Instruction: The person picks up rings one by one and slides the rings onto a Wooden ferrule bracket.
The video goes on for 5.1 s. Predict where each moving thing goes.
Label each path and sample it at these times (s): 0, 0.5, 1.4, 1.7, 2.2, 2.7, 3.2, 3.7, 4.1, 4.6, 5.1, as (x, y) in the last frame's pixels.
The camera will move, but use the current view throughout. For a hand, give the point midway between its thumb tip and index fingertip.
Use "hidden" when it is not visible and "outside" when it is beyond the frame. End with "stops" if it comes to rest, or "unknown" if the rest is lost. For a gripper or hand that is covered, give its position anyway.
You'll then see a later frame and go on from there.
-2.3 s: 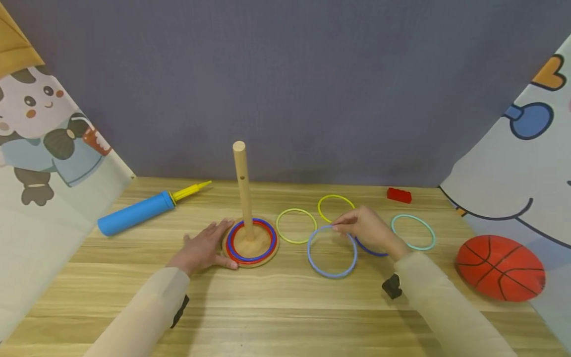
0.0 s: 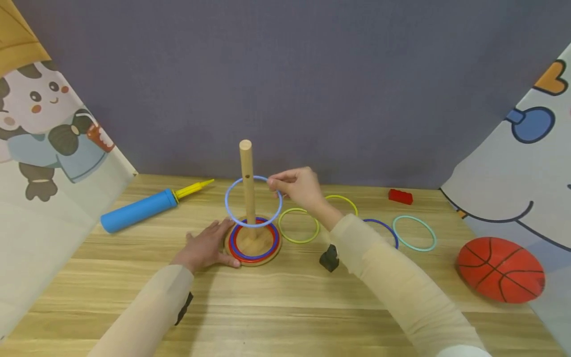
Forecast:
light blue ring: (253, 201) (255, 225) (254, 238) stops
pale yellow-green ring: (299, 225) (299, 225) (299, 225) (299, 225) (299, 225) (299, 225) (300, 228) (301, 229) (305, 232) (308, 232) (306, 218)
right hand: (269, 182) (270, 209) (269, 221) (276, 221) (296, 212) (298, 209) (301, 212) (305, 213) (312, 214) (316, 212) (314, 194)

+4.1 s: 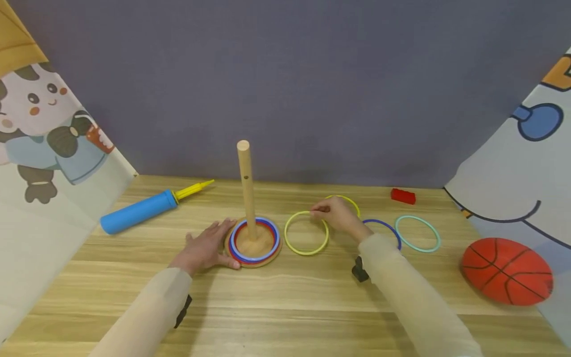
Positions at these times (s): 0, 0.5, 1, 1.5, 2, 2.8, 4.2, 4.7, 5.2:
pale yellow-green ring: (306, 233) (309, 233) (306, 219) (286, 191) (258, 163) (260, 202) (255, 235) stops
right hand: (313, 214) (317, 212) (315, 194) (296, 160) (270, 131) (270, 177) (266, 217) (292, 221) (345, 217)

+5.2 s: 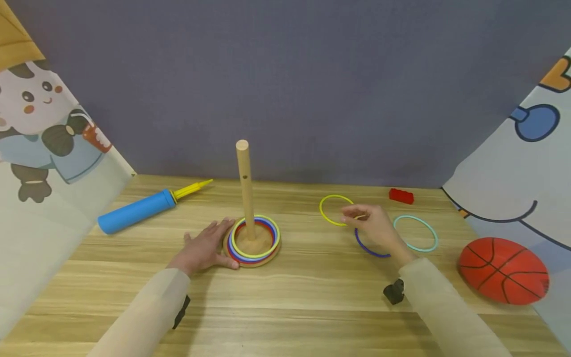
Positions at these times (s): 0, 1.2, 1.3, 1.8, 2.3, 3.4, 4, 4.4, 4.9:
dark blue ring: (377, 238) (377, 240) (375, 240) (371, 243) (362, 243) (311, 176) (262, 148) (255, 181) (254, 228)
right hand: (345, 217) (378, 225) (378, 225) (376, 227) (371, 222) (327, 148) (284, 125) (274, 161) (270, 210)

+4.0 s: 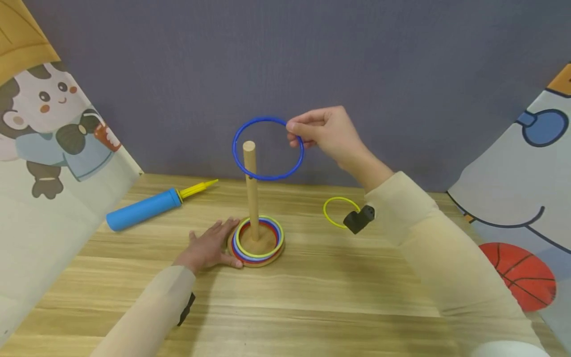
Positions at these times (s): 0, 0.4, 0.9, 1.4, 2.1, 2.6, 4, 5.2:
dark blue ring: (269, 149) (261, 182) (258, 228) (258, 237) stops
mint green ring: (420, 237) (420, 237) (420, 237) (420, 237) (420, 237) (420, 237) (419, 237) (400, 242)
right hand: (290, 127) (279, 163) (274, 210) (273, 219) (305, 222) (360, 213) (405, 243) (401, 225)

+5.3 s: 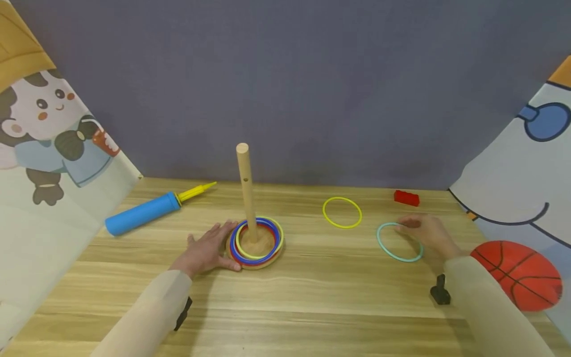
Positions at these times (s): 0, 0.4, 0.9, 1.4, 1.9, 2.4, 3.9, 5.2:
mint green ring: (400, 242) (396, 245) (391, 245) (386, 238) (366, 218) (329, 187) (257, 221) (259, 237)
right hand: (401, 225) (399, 230) (401, 231) (399, 221) (382, 196) (345, 164) (276, 205) (288, 218)

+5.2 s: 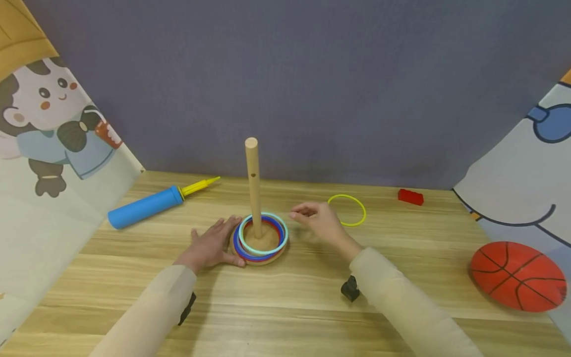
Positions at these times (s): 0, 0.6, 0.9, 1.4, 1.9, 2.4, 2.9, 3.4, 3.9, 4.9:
bright yellow ring: (346, 210) (346, 210) (346, 210) (346, 210) (347, 210) (344, 214) (348, 224) (346, 233) (342, 240) (327, 228)
right hand: (293, 215) (334, 206) (347, 205) (357, 202) (362, 205) (359, 207) (361, 214) (356, 220) (355, 224) (342, 207)

